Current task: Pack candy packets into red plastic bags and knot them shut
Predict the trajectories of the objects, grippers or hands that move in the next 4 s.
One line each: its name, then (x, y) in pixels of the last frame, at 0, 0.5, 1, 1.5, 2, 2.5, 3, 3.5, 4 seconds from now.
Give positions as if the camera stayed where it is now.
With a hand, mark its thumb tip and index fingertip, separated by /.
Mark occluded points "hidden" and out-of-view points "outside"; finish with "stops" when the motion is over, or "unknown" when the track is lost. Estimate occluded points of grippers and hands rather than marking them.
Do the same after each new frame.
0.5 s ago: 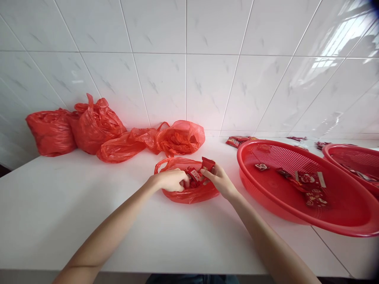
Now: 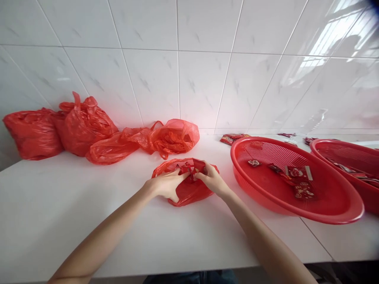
left hand: (176, 202)/(191, 176) (173, 196)/(186, 166) (172, 189)/(181, 168) (190, 173)/(189, 175) (192, 173)/(193, 172) (192, 172)/(192, 171) (190, 166)/(190, 165) (191, 163)/(193, 164) (192, 162)/(195, 164)
right hand: (196, 173)/(195, 168) (195, 172)/(200, 171) (194, 176)/(196, 171) (190, 176)/(188, 171) (191, 174)/(188, 171) (190, 175)/(188, 171) (195, 169)/(194, 170) (195, 169)/(194, 164) (197, 168)/(197, 167)

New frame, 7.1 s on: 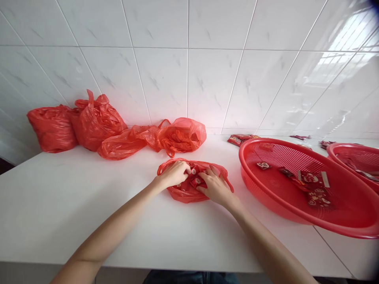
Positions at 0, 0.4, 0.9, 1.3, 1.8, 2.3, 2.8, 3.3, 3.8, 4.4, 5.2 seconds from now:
red plastic bag: (192, 187) (191, 185) (189, 179) (188, 173) (188, 169) (177, 174) (170, 195) (176, 169) (180, 190) (194, 175) (188, 178)
left hand: (186, 173)/(190, 178) (174, 181)/(180, 174) unknown
right hand: (199, 187)/(199, 180) (202, 187)/(201, 177) (203, 177)/(199, 169) (215, 166)/(208, 158) (223, 159)/(221, 144) (228, 111)/(230, 108) (171, 139)/(173, 108) (203, 129)/(199, 143) (180, 154)/(188, 163) (194, 136)/(184, 144) (194, 143)/(185, 141)

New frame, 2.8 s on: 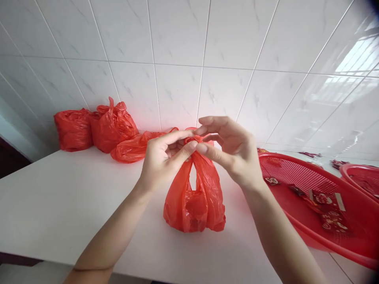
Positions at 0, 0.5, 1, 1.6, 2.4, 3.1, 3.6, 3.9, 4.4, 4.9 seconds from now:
red plastic bag: (194, 201) (195, 177) (196, 197) (208, 184) (203, 186) (199, 180) (191, 182) (199, 180) (216, 182) (219, 194)
left hand: (200, 146)/(200, 135) (188, 158)/(193, 142) (203, 150)/(208, 136) (203, 160)/(206, 154) (206, 153)/(212, 164) (195, 141)/(194, 148) (183, 145)/(178, 151) (192, 135)/(191, 139) (219, 170)/(214, 144) (225, 174)/(221, 174)
right hand: (197, 150)/(199, 122) (218, 141)/(213, 154) (196, 162)/(203, 172) (210, 146)/(199, 153) (210, 153)/(201, 150) (211, 165)/(199, 159) (207, 181)/(218, 190) (205, 156)/(204, 162) (214, 145)/(217, 156) (219, 143)/(228, 158)

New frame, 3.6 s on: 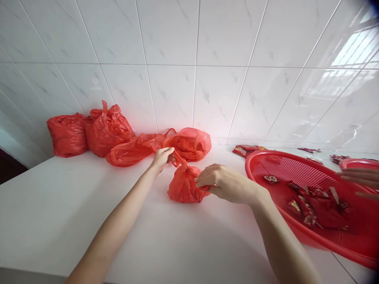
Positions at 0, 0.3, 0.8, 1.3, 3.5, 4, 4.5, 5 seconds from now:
red plastic bag: (187, 185) (192, 184) (208, 185) (213, 198) (19, 197) stops
bundle of red plastic bags: (191, 144) (191, 144) (191, 144) (191, 144) (191, 145) (190, 149) (191, 149) (192, 152)
left hand: (178, 147)/(174, 152) (184, 137)/(185, 141) (213, 173)/(208, 145) (220, 176)/(217, 176) (187, 150)/(189, 145) (186, 134)/(184, 138) (191, 127)/(188, 134) (190, 140)/(191, 135)
right hand: (201, 185)/(213, 193) (198, 158)/(198, 164) (206, 147)/(211, 158) (213, 144)/(222, 159) (220, 158)/(213, 162) (211, 168)/(209, 172) (192, 179)/(187, 155) (197, 176)/(196, 156)

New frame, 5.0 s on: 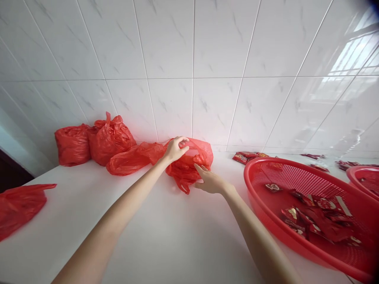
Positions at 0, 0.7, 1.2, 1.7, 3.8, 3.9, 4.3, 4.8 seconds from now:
bundle of red plastic bags: (189, 160) (191, 161) (188, 154) (183, 152) (178, 148) stops
red plastic bag: hidden hidden hidden hidden (201, 161) (204, 162) (194, 178) (200, 191)
left hand: (188, 148)/(190, 143) (185, 150)/(185, 154) (175, 134)/(177, 135) (163, 131)/(167, 132) unknown
right hand: (194, 185)/(194, 164) (194, 189)/(190, 173) (193, 173)/(193, 156) (206, 158)/(208, 162) (220, 162)/(223, 158) (229, 160)/(228, 153) (205, 172)/(196, 175) (225, 207)/(213, 204)

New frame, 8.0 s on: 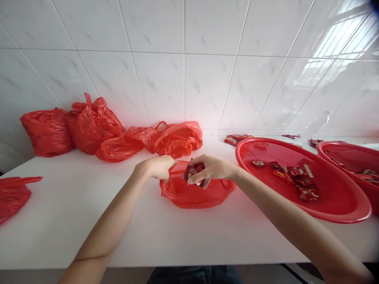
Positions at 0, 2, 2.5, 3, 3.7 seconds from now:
red plastic bag: (197, 191) (198, 175) (199, 176) (199, 175) (198, 182)
handful of candy packets: (196, 173) (190, 181) stops
red candy packet with gold print: (285, 177) (285, 177) (280, 181) (268, 154) (193, 168)
left hand: (170, 182)/(178, 170) (173, 166)/(177, 156) (172, 167)/(176, 157) (174, 167)/(179, 157) (185, 173)/(189, 169)
right hand: (190, 185)/(189, 180) (282, 160)/(287, 161) (279, 167)/(286, 162) (263, 156)/(260, 155) (197, 173)/(193, 168)

